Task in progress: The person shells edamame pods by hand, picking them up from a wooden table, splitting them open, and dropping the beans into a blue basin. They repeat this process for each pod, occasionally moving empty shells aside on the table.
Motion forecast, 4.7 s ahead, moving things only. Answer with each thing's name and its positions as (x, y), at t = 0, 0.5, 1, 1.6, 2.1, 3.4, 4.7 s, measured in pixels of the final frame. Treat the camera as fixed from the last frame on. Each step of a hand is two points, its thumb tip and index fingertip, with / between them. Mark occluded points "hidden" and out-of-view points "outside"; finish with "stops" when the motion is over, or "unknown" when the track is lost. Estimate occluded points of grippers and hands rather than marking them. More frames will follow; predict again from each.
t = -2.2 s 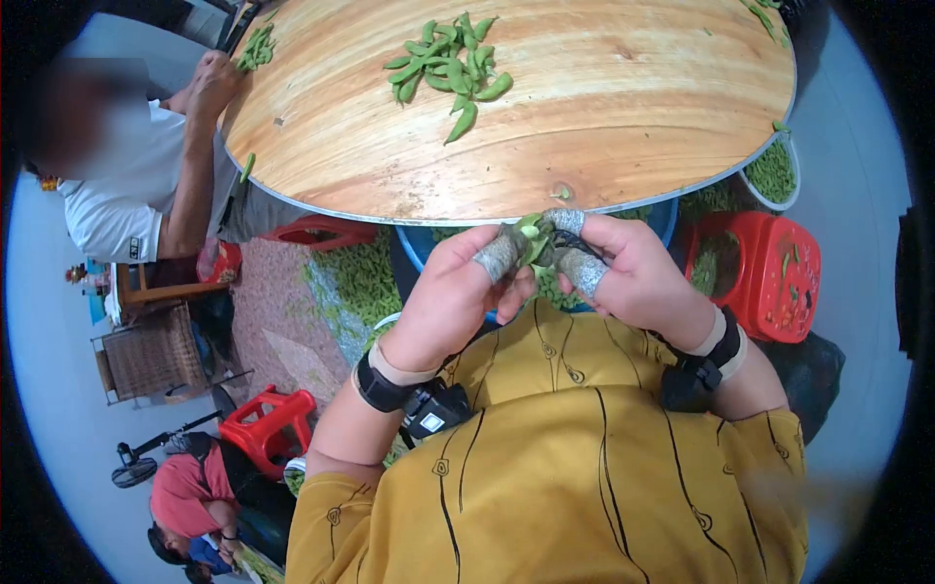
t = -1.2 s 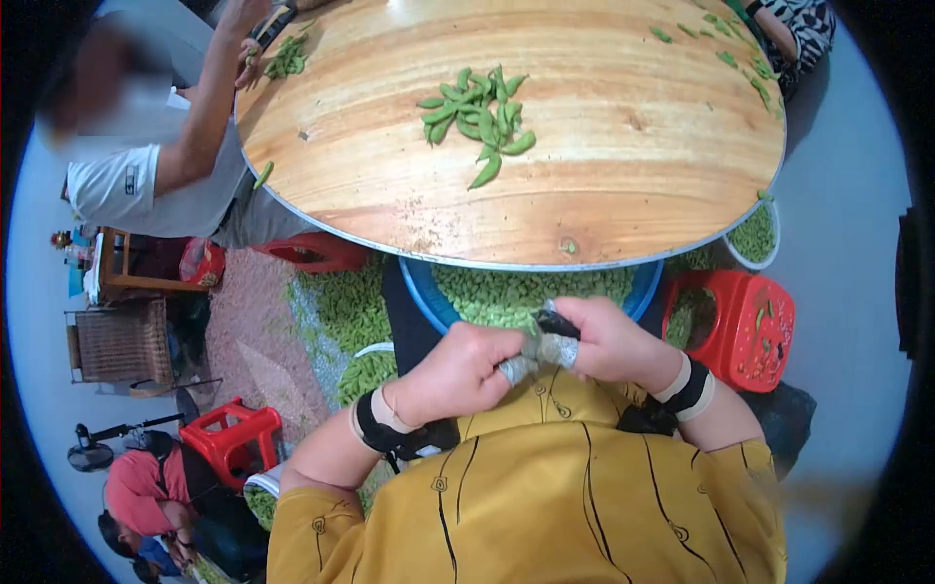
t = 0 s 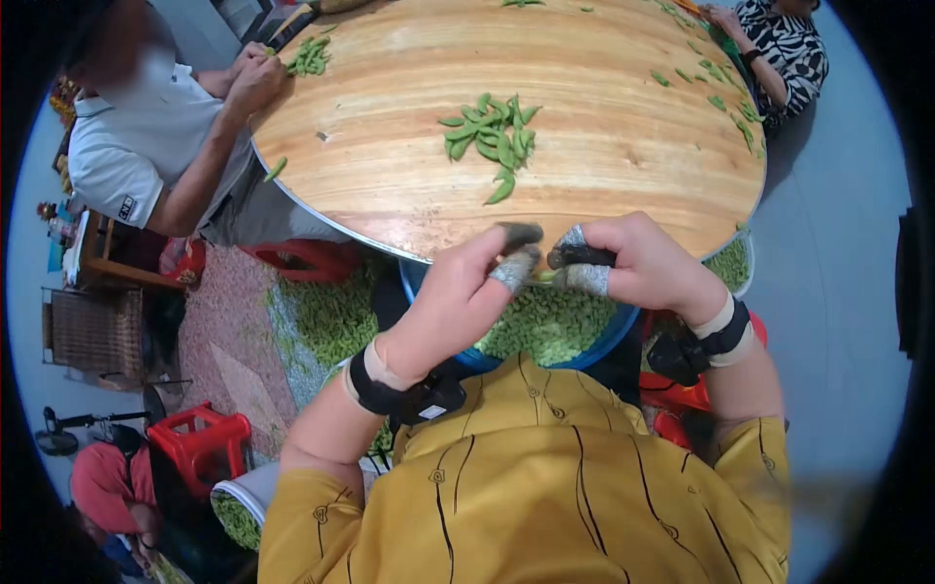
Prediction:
green edamame pod: (544, 274) (543, 256) (549, 269) (553, 279) (550, 266) (541, 301) (517, 311)
small black knife: (581, 255) (577, 271) (587, 266) (596, 280) (601, 274) (576, 296) hidden
left hand: (513, 258)/(529, 244) (537, 275)/(544, 276) (536, 288)/(540, 277) (546, 291)/(550, 270) (541, 289)/(549, 278) (540, 321)/(542, 308) (517, 304)/(531, 305)
right hand: (574, 278)/(565, 259) (583, 294)/(552, 257) (588, 291)/(560, 251) (592, 297)/(559, 251) (599, 292)/(572, 246) (582, 320)/(553, 307) (552, 333)/(542, 312)

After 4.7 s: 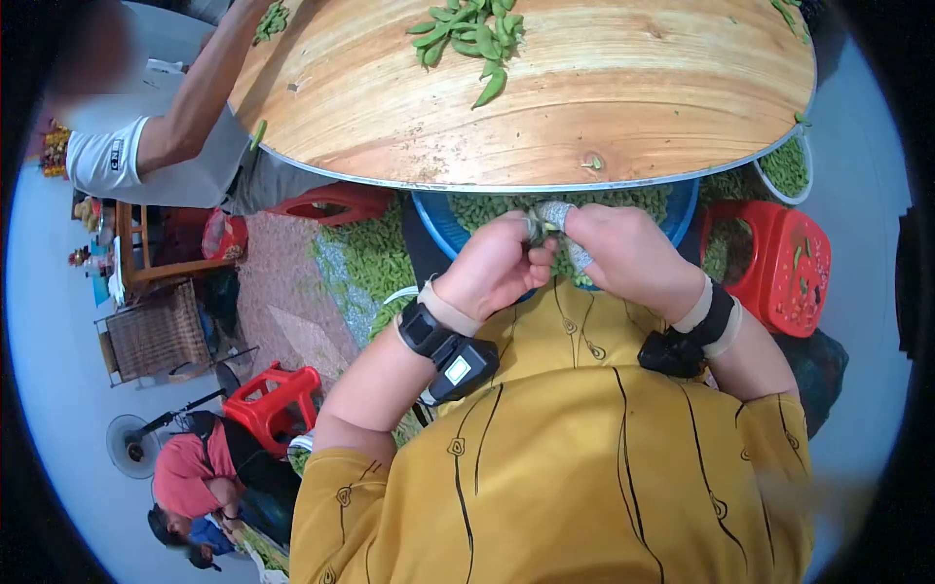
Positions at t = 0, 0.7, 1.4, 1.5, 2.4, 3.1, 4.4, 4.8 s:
green edamame pod: (542, 226) (563, 219) (559, 244) (559, 247) hidden hidden hidden hidden
green edamame pod: (491, 89) (491, 89) (491, 89) (491, 89) (507, 94) (580, 167) (567, 188) (554, 194)
small black knife: hidden (593, 214) (595, 225) (584, 232) (616, 255) (622, 187) (608, 205) (599, 212)
left hand: (537, 220)/(554, 220) (546, 230)/(560, 228) (544, 240)/(556, 248) (545, 248)/(552, 256) (478, 118)/(484, 98) (561, 197)/(569, 176) (554, 217)/(562, 208) (542, 219)/(544, 209)
right hand: (581, 252)/(564, 228) (595, 235)/(566, 217) (575, 247)/(570, 237) (576, 252)/(579, 235) (624, 283)/(606, 250) (634, 228)/(591, 167) (610, 232)/(568, 199) (605, 239)/(568, 200)

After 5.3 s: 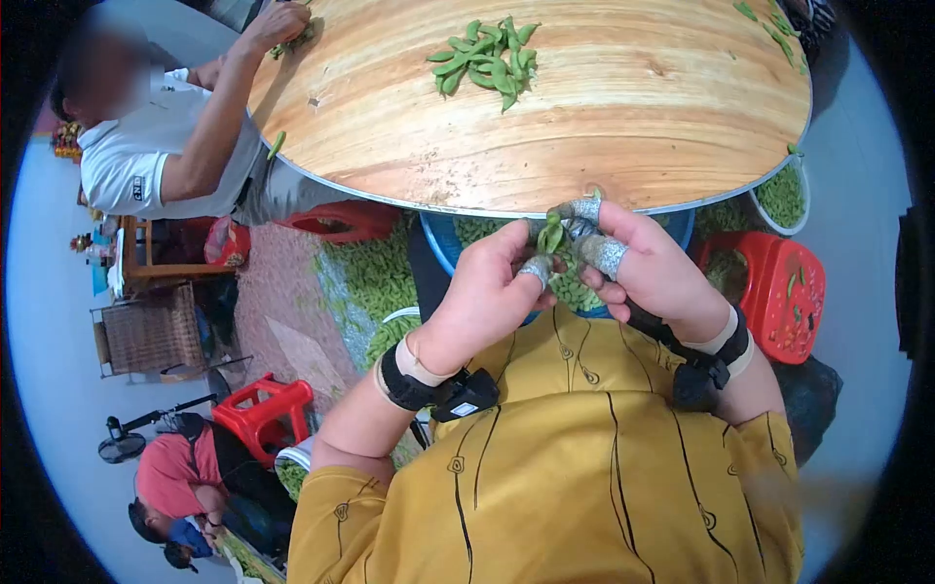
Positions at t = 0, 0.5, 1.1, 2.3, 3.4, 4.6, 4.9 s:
green edamame pod: hidden (503, 63) (495, 60) (538, 195) (558, 248) (555, 294) (541, 276)
small black knife: (583, 232) (608, 194) (549, 54) (576, 208) (598, 223) (591, 236) (578, 230)
left hand: (539, 266)/(556, 243) (493, 246)/(501, 245) (465, 245)/(475, 226) (532, 234)/(540, 217) (543, 280)/(545, 294) (539, 279)/(568, 301) (550, 287)/(557, 277)
right hand: (590, 252)/(557, 231) (591, 213)/(577, 185) (536, 81)/(548, 74) (577, 231)/(545, 184) (573, 254)/(571, 246) (571, 262)/(560, 272) (551, 260)/(558, 264)

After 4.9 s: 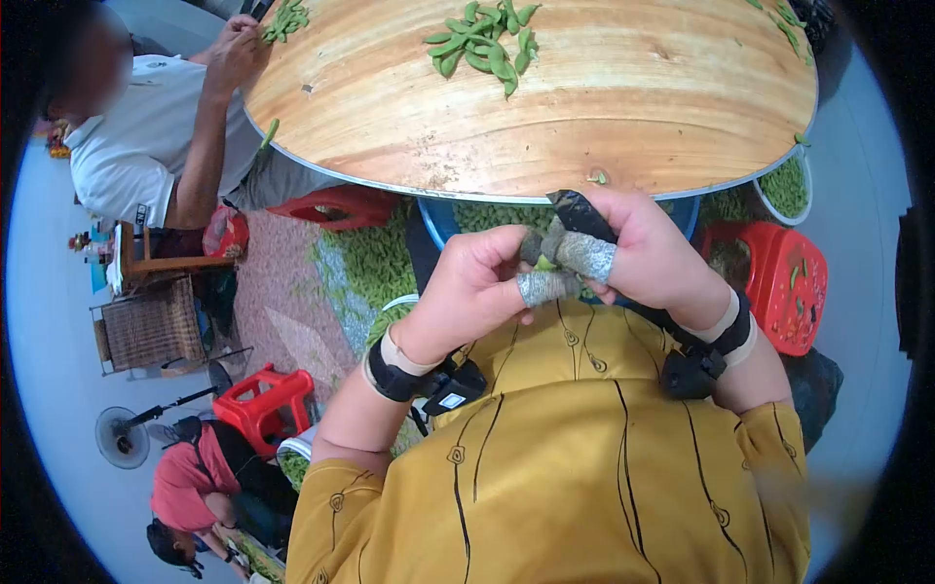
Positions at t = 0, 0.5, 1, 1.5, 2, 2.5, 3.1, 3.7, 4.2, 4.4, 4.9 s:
green edamame pod: (523, 54) (523, 54) (523, 54) (523, 54) (523, 54) (523, 54) (523, 79) (522, 112) (547, 187) (559, 194) (574, 229)
small black knife: (583, 216) (594, 234) (583, 247) (573, 260) (568, 258) (566, 252) (520, 61) (567, 106) (603, 196) (602, 206) (611, 227)
left hand: (553, 276)/(561, 266) (526, 241)/(540, 248) (544, 264)/(554, 271) (562, 291)/(573, 298) (552, 291)/(570, 293) (526, 235)/(538, 246) (526, 232)/(528, 227) (474, 237)/(482, 213) (539, 222)/(557, 210) (547, 234)/(559, 213) (565, 253)/(572, 242)
right hand: (555, 248)/(562, 252) (576, 253)/(583, 235) (721, 272)/(730, 257) (574, 278)/(582, 259) (572, 283)/(584, 260) (582, 263)/(571, 243) (519, 77)/(530, 66) (516, 93)/(518, 105) (600, 220)/(569, 188) (610, 232)/(569, 193) (612, 247)/(565, 225)

